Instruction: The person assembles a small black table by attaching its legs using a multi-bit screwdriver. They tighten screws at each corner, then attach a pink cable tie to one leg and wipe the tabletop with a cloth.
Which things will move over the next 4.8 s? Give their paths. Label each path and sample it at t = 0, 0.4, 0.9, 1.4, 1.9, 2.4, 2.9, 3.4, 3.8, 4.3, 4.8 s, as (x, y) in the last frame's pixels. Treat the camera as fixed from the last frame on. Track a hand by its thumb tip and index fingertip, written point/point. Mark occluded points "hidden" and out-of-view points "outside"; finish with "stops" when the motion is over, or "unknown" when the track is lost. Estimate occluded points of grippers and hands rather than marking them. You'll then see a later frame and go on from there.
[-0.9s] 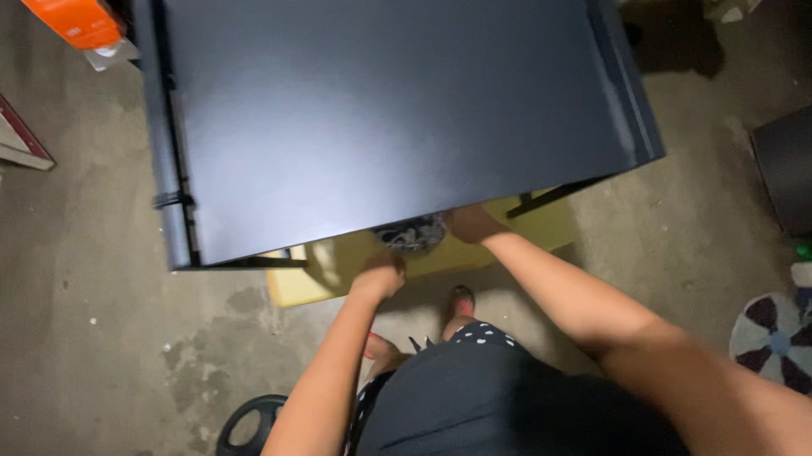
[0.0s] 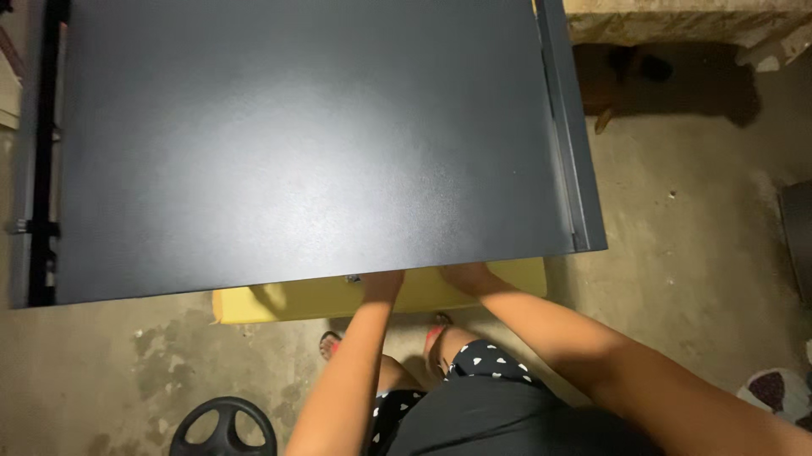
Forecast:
small black clip-on hook: hidden (430, 264) (479, 340) (551, 238) (549, 225) (534, 231) (571, 232) stops
small black clip-on hook: hidden (374, 281) (413, 267) (530, 224) (521, 206) (526, 208) (588, 170) (603, 159) (566, 131) (588, 144) (554, 150)
left hand: (401, 248)/(393, 234) (388, 285)/(378, 258) (437, 370)/(458, 365) (541, 223)/(523, 220) (526, 203)/(504, 212) (538, 211)/(505, 210) (567, 207)/(564, 186) (587, 207)/(581, 180) (526, 159)/(531, 117) (578, 137)/(565, 125) (559, 130)/(538, 138)
right hand: (432, 263)/(434, 254) (429, 272)/(431, 265) (513, 338)/(509, 320) (564, 228)/(565, 221) (570, 221)/(553, 216) (542, 229)/(538, 213) (586, 176)/(566, 163) (560, 159)/(555, 155) (551, 135)/(537, 134) (555, 142)/(545, 147) (532, 142)/(525, 145)

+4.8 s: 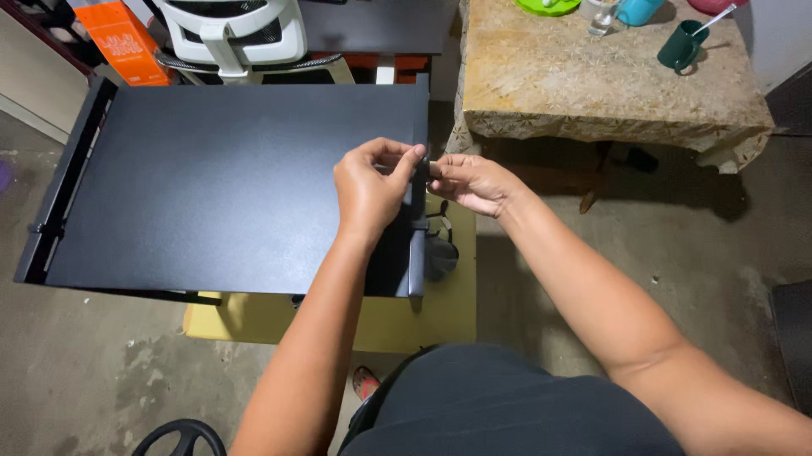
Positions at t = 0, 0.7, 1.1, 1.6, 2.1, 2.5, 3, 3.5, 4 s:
gray cloth: (440, 258) (440, 258) (454, 258) (325, 139) (247, 202) (155, 185) (321, 211) (288, 347) (219, 372)
left hand: (419, 149)/(411, 155) (411, 159)/(404, 160) (361, 184)/(358, 178) (333, 227)/(291, 160) (96, 203)/(32, 164) (98, 217)/(48, 170) (82, 212)/(36, 167) (64, 203)/(42, 179) (149, 230)/(163, 221)
right hand: (442, 167)/(439, 170) (443, 197)/(434, 200) (447, 256)/(446, 243) (385, 145)/(391, 133) (232, 172)/(308, 117) (132, 223)/(138, 169) (292, 203)/(311, 166) (275, 341)/(294, 320) (200, 366)/(225, 337)

